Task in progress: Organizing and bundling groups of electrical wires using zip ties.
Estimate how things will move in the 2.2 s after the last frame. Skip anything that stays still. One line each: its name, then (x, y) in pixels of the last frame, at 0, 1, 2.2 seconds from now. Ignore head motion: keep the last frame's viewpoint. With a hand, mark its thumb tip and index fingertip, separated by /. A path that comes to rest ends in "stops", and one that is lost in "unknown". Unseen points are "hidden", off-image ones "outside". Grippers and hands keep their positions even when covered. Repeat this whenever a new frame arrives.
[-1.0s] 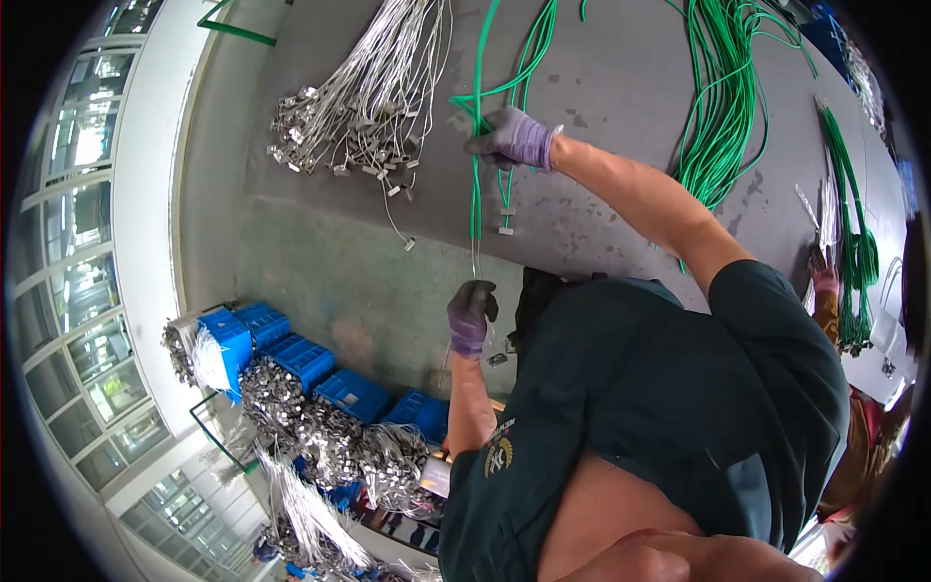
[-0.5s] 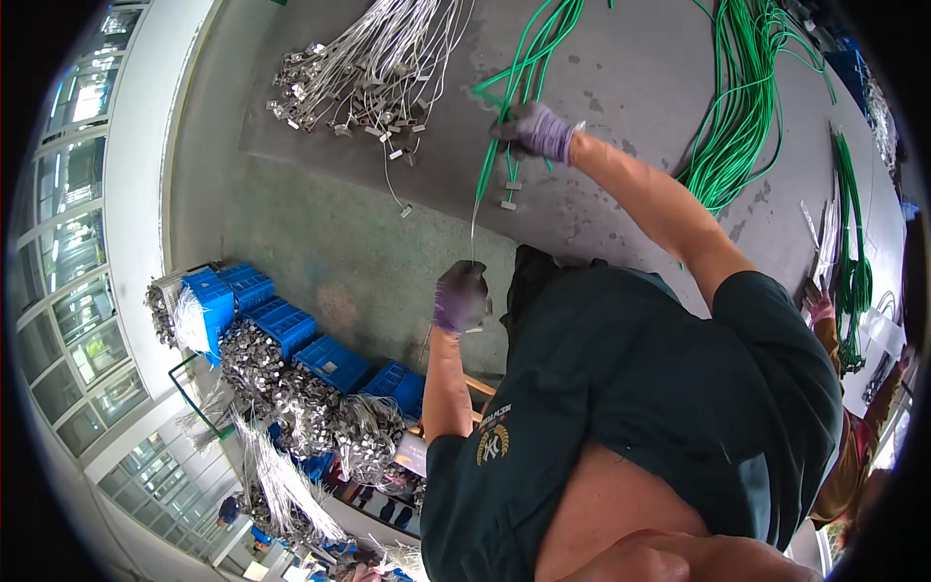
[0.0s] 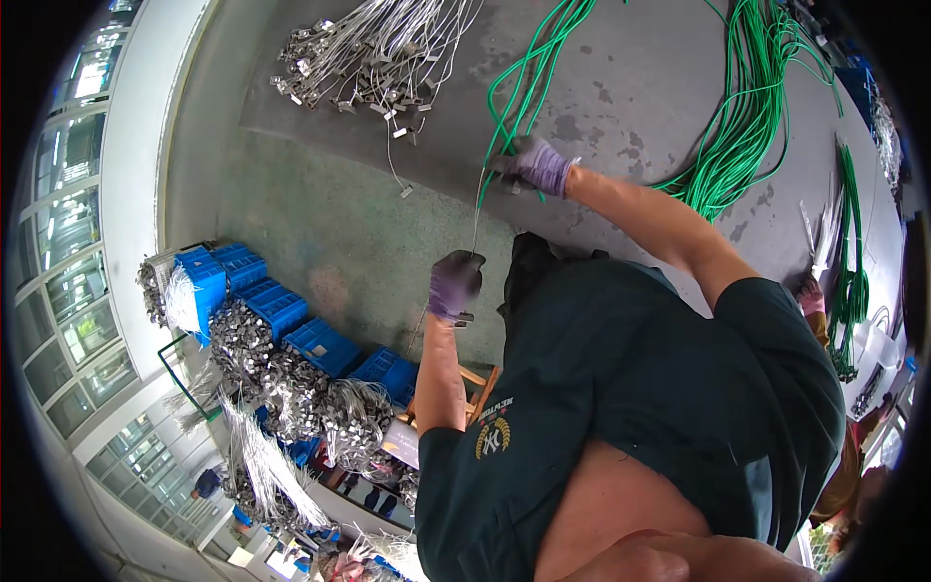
green tubing sleeve: (512, 99) (499, 129) (513, 88)
thin white wire with connector: (474, 240) (479, 252) (498, 225)
left hand: (478, 259)/(482, 263) (488, 286)/(490, 277) (500, 251)/(503, 246)
right hand: (492, 164)/(497, 167) (486, 207)/(495, 209) (528, 156)/(531, 162)

